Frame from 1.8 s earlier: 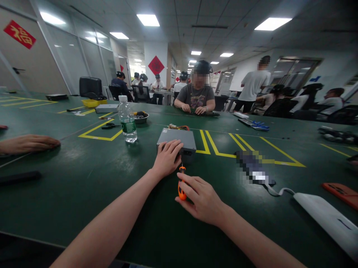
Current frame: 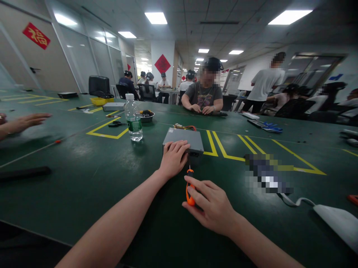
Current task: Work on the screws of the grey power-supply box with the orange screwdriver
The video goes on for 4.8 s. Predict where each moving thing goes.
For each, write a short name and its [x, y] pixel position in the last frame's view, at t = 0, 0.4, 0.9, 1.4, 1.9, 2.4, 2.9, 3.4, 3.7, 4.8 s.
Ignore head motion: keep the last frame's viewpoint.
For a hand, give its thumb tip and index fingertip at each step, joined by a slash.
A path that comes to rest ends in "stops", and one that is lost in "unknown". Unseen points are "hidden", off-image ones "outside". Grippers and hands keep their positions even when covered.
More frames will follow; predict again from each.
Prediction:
orange and black screwdriver: [190, 180] [187, 181] [190, 179] [192, 178] [191, 179] [195, 178] [202, 174] [213, 181] [214, 178] [206, 181]
right hand: [186, 204]/[185, 192] [184, 206]/[181, 191] [187, 202]/[187, 191] [190, 199]/[190, 193] [189, 199]/[189, 192] [192, 189]/[192, 183] [201, 179]/[206, 186] [212, 187]/[215, 191] [213, 184]/[215, 187] [208, 187]/[205, 186]

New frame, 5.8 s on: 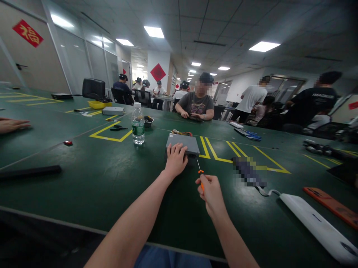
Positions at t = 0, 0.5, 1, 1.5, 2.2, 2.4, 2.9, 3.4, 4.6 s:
right hand: [203, 174]/[202, 177] [204, 185]/[200, 178] [208, 182]/[205, 177] [200, 186]/[197, 177] [202, 183]/[199, 178] [200, 181]/[200, 177] [205, 185]/[199, 178] [203, 182]/[202, 175] [201, 185]/[197, 179]

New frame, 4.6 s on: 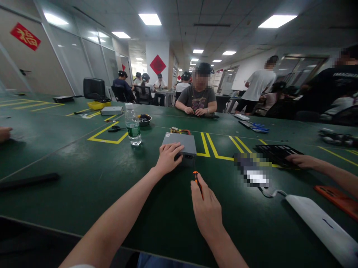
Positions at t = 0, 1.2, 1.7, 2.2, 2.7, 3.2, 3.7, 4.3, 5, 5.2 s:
orange and black screwdriver: [196, 177] [199, 178] [202, 179] [199, 180] [192, 179] [193, 177] [187, 175] stops
right hand: [195, 190]/[192, 183] [198, 186]/[201, 179] [200, 184]/[202, 182] [199, 183]/[198, 184] [192, 180]/[191, 182] [194, 178]/[194, 180] [191, 188]/[182, 177] [185, 194]/[178, 187] [184, 196]/[185, 184] [187, 196]/[180, 182]

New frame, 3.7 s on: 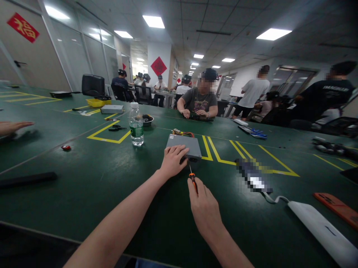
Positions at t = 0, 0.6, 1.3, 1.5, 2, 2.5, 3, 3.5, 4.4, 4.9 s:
right hand: [197, 192]/[188, 180] [191, 198]/[184, 192] [191, 200]/[192, 189] [194, 201]/[187, 187] [189, 205]/[183, 189] [187, 205]/[180, 190] [189, 204]/[185, 189] [188, 206]/[187, 191] [190, 200]/[191, 186] [186, 205]/[183, 192]

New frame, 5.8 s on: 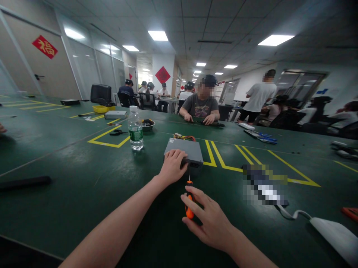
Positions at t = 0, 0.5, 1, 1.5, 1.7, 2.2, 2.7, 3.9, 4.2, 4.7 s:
orange and black screwdriver: [190, 191] [188, 191] [189, 191] [189, 191] [189, 189] [191, 188] [193, 188] [190, 192] [196, 188] [196, 186]
right hand: [187, 217]/[182, 198] [185, 217]/[182, 198] [186, 216]/[183, 199] [187, 216]/[183, 199] [188, 213]/[184, 197] [190, 211]/[187, 198] [191, 210]/[190, 197] [187, 216]/[182, 198] [196, 204]/[192, 194] [193, 200]/[192, 193]

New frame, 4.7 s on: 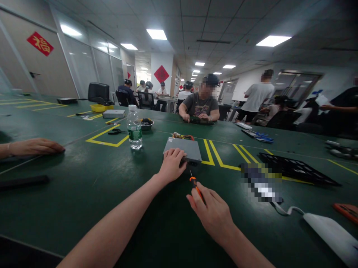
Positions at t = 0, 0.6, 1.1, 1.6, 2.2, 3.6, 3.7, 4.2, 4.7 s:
orange and black screwdriver: [195, 185] [195, 183] [195, 186] [208, 188] [208, 186] [205, 189] [207, 188] stops
right hand: [192, 198]/[191, 192] [192, 200]/[191, 195] [193, 195]/[194, 192] [208, 197]/[207, 195] [206, 199]/[203, 197] [212, 201]/[202, 192] [209, 197]/[204, 192] [212, 200]/[206, 189] [206, 199]/[201, 189]

